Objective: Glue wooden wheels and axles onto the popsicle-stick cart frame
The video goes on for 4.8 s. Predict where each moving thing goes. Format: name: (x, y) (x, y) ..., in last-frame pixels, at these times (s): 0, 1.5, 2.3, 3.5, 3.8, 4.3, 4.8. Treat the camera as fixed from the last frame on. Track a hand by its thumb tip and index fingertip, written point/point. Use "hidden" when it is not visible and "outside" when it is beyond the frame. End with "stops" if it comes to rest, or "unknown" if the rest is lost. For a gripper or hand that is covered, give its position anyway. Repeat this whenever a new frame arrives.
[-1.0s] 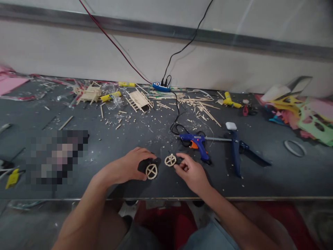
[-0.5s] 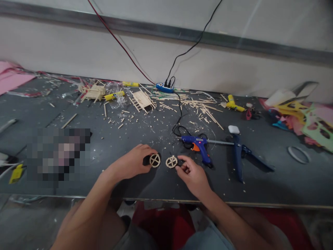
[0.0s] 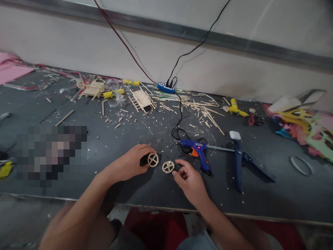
wooden spoked wheel: (153, 160) (168, 167) stops
left hand: (148, 164)/(158, 156) (167, 168)/(172, 168) (169, 167)/(172, 170) (167, 166)/(174, 166) (166, 164)/(173, 164) (168, 167)/(171, 169) (167, 166)/(170, 170)
right hand: (175, 173)/(175, 163) (170, 175)/(170, 161) (168, 174)/(167, 166) stops

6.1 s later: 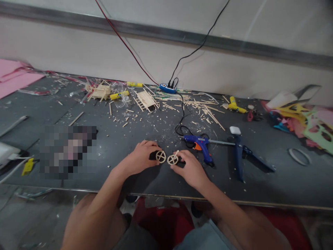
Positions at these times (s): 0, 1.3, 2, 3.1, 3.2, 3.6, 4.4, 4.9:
wooden spoked wheel: (161, 157) (168, 131) (169, 131) (177, 143) (177, 142) (178, 141) (177, 138) (178, 138)
blue hot glue gun: (200, 143) (199, 143) (205, 141) (194, 134) (194, 134) (196, 134) stops
left hand: (160, 162)/(163, 152) (169, 136)/(168, 126) (171, 136)/(167, 126) (174, 144)/(177, 144) (174, 144)/(178, 141) (175, 142)/(179, 136) (175, 141)/(178, 136) (174, 140)/(180, 134)
right hand: (174, 166)/(173, 154) (200, 149)/(207, 140) (198, 145)/(197, 145) (182, 139)/(184, 137) stops

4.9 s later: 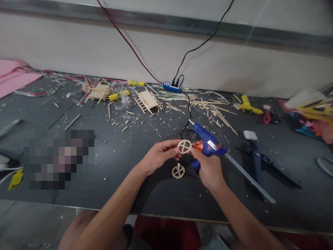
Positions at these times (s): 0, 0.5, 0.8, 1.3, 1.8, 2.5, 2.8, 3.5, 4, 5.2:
wooden spoked wheel: (185, 147) (188, 146) (189, 147) (197, 150) (221, 151) (221, 152) (224, 151) (186, 146) (185, 145) (191, 151)
wooden spoked wheel with axle stick: (178, 172) (178, 172) (178, 172) (178, 172) (178, 172) (178, 172) (178, 172) (178, 172) (178, 172) (186, 173)
blue hot glue gun: (208, 142) (211, 142) (212, 141) (221, 144) (252, 150) (252, 152) (254, 151) (210, 141) (208, 140) (210, 147)
left hand: (181, 150)/(187, 143) (182, 154)/(185, 149) (179, 148)/(180, 151) (146, 126)/(147, 127) (128, 135)/(128, 130) (147, 165)/(149, 169) (138, 149)/(140, 151) (173, 148)/(176, 142) (168, 143)/(170, 141) (186, 168)/(189, 167)
right hand: (192, 148)/(194, 144) (195, 146)/(198, 142) (196, 146)/(200, 141) (204, 149)/(208, 146) (228, 151)/(233, 147) (228, 152)/(234, 148) (231, 152)/(237, 148) (194, 146)/(197, 141) (193, 145)/(195, 141) (203, 181)/(199, 167)

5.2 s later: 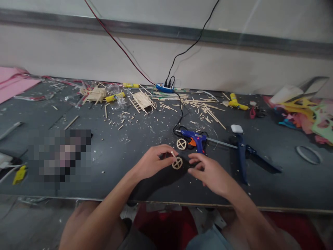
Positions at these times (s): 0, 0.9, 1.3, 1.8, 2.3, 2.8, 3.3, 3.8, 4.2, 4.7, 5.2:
wooden spoked wheel with axle stick: (177, 163) (171, 164) (171, 163) (172, 164) (172, 164) (171, 164) (168, 161) (164, 158) (158, 152) stops
blue hot glue gun: (196, 138) (196, 138) (196, 138) (196, 138) (196, 138) (196, 138) (194, 139) (203, 135) (199, 143) (177, 160) (176, 160)
left hand: (175, 158)/(178, 157) (171, 160)/(176, 151) (171, 161)/(175, 162) (170, 163)/(178, 164) (171, 164)/(177, 163) (170, 162)/(175, 162) (166, 159)/(171, 159) (163, 155)/(166, 157) (156, 149)/(161, 151) stops
right hand: (191, 169)/(189, 158) (176, 169)/(174, 161) (176, 170)/(173, 161) (176, 169)/(174, 162) (177, 170)/(174, 161) (205, 145)/(206, 148) (195, 149)/(202, 144) (201, 145)/(199, 142) (197, 155)/(191, 148) (175, 167)/(178, 173) (174, 167)/(181, 176)

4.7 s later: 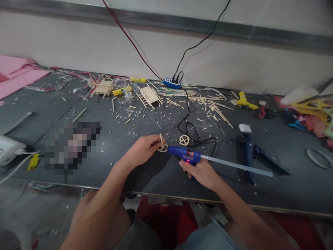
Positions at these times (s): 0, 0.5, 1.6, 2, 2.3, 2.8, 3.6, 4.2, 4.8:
blue hot glue gun: (186, 156) (184, 155) (184, 155) (184, 156) (187, 155) (188, 157) (185, 158) (185, 159) (194, 153)
left hand: (161, 143)/(167, 145) (161, 144)/(167, 144) (162, 144)/(168, 145) (162, 144)/(168, 145) (160, 146)/(167, 140) (162, 152)/(168, 144) (166, 154)/(168, 148) (166, 154)/(168, 148) (160, 148)/(162, 139)
right hand: (182, 162)/(184, 168) (180, 162)/(187, 171) (181, 162)/(188, 172) (181, 162)/(187, 171) (183, 162)/(186, 169) (183, 164)/(186, 169) (182, 164)/(188, 174) (182, 164)/(188, 173) (186, 160)/(188, 163)

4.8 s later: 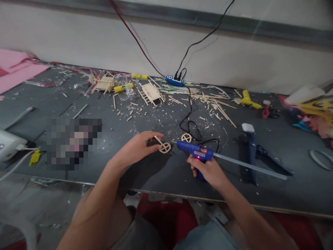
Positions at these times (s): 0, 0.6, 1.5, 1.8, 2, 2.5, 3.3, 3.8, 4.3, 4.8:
blue hot glue gun: (197, 152) (198, 151) (214, 142) (218, 141) (219, 142) (207, 145) (206, 146) (206, 146) (211, 133) (203, 134)
left hand: (162, 146)/(164, 137) (169, 145)/(171, 144) (168, 144)/(170, 144) (168, 144)/(170, 144) (169, 145)/(170, 145) (169, 146)/(171, 146) (170, 145)/(170, 146) (170, 146)/(170, 146) (170, 146)/(170, 145) (156, 146)/(166, 143)
right hand: (189, 159)/(190, 161) (189, 156)/(190, 159) (206, 147)/(202, 150) (210, 146)/(208, 151) (211, 148)/(209, 153) (200, 153)/(203, 162) (199, 154)/(203, 164) (200, 153)/(203, 162) (198, 140)/(200, 137) (194, 139)/(198, 136)

